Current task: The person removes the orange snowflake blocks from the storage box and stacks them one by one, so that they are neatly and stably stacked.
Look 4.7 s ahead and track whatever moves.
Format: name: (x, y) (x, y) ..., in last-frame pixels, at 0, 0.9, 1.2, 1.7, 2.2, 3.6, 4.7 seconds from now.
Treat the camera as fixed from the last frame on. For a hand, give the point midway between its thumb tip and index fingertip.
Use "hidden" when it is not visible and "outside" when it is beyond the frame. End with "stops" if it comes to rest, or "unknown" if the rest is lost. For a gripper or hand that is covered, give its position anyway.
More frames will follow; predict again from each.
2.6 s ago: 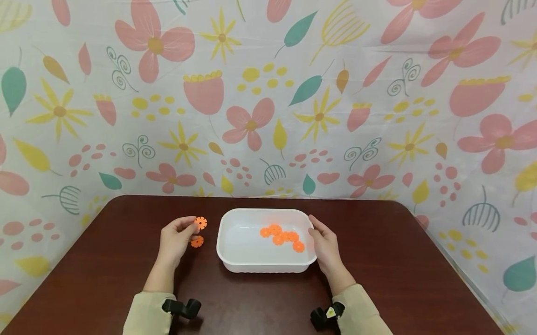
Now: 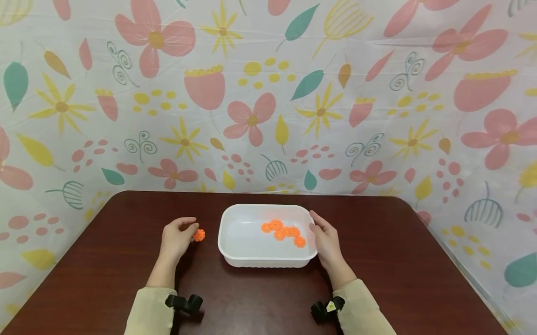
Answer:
left hand: (205, 221) (228, 217) (234, 215) (243, 213) (250, 213) (273, 219) (275, 227)

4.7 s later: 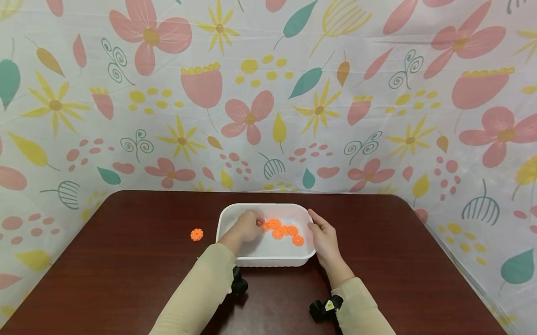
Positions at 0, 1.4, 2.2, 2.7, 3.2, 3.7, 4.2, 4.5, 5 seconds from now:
orange snowflake block: (266, 225) (267, 229) (265, 226) (258, 223) (253, 219) (244, 215) (229, 214) (221, 215) (207, 214)
left hand: (273, 226) (273, 232) (271, 227) (266, 224) (261, 221) (251, 215) (237, 213) (228, 214) (214, 214)

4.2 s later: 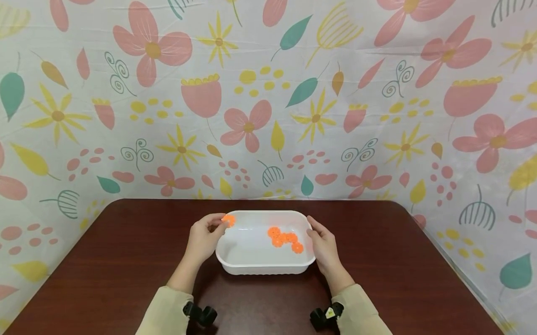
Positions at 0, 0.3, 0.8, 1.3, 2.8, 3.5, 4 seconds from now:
orange snowflake block: (228, 221) (221, 221) (206, 220) (199, 225) (195, 239) stops
left hand: (236, 220) (227, 221) (213, 220) (206, 223) (199, 235) (200, 232) (210, 224)

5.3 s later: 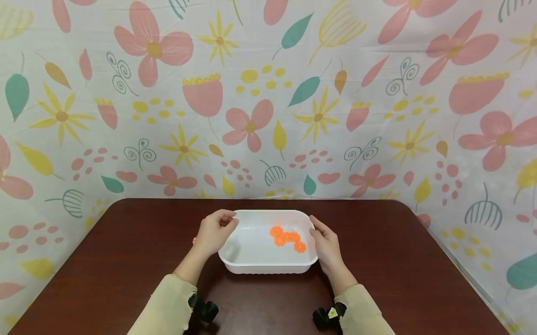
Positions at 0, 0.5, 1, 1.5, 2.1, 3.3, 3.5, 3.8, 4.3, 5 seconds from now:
left hand: (245, 217) (259, 219) (267, 220) (279, 223) (285, 225) (281, 235) (280, 237) (280, 238) (280, 232) (279, 230)

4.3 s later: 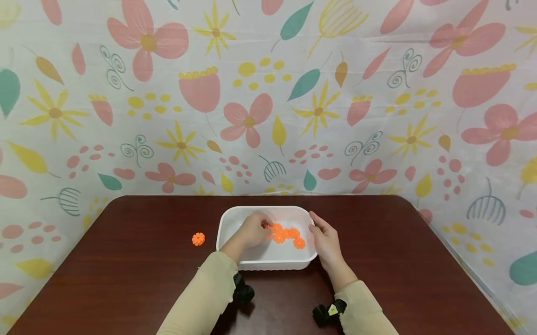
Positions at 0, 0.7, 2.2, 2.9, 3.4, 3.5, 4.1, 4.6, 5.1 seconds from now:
orange snowflake block: (275, 228) (270, 228) (250, 224) (238, 220) (224, 219) (221, 220) (207, 219) (196, 225) (196, 232)
left hand: (280, 229) (279, 227) (261, 222) (248, 219) (233, 218) (231, 218) (216, 217) (203, 221) (202, 227)

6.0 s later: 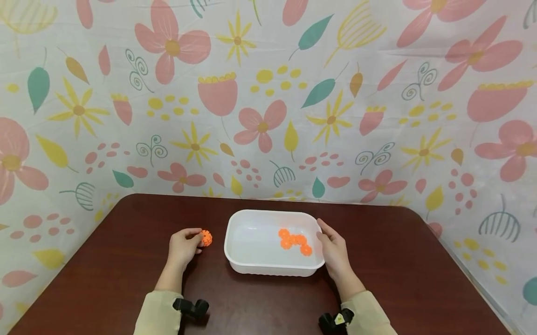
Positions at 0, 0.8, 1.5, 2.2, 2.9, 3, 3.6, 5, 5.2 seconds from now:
left hand: (211, 231) (211, 233) (217, 220) (246, 218) (273, 225) (277, 226) (292, 227) (294, 244) (295, 247)

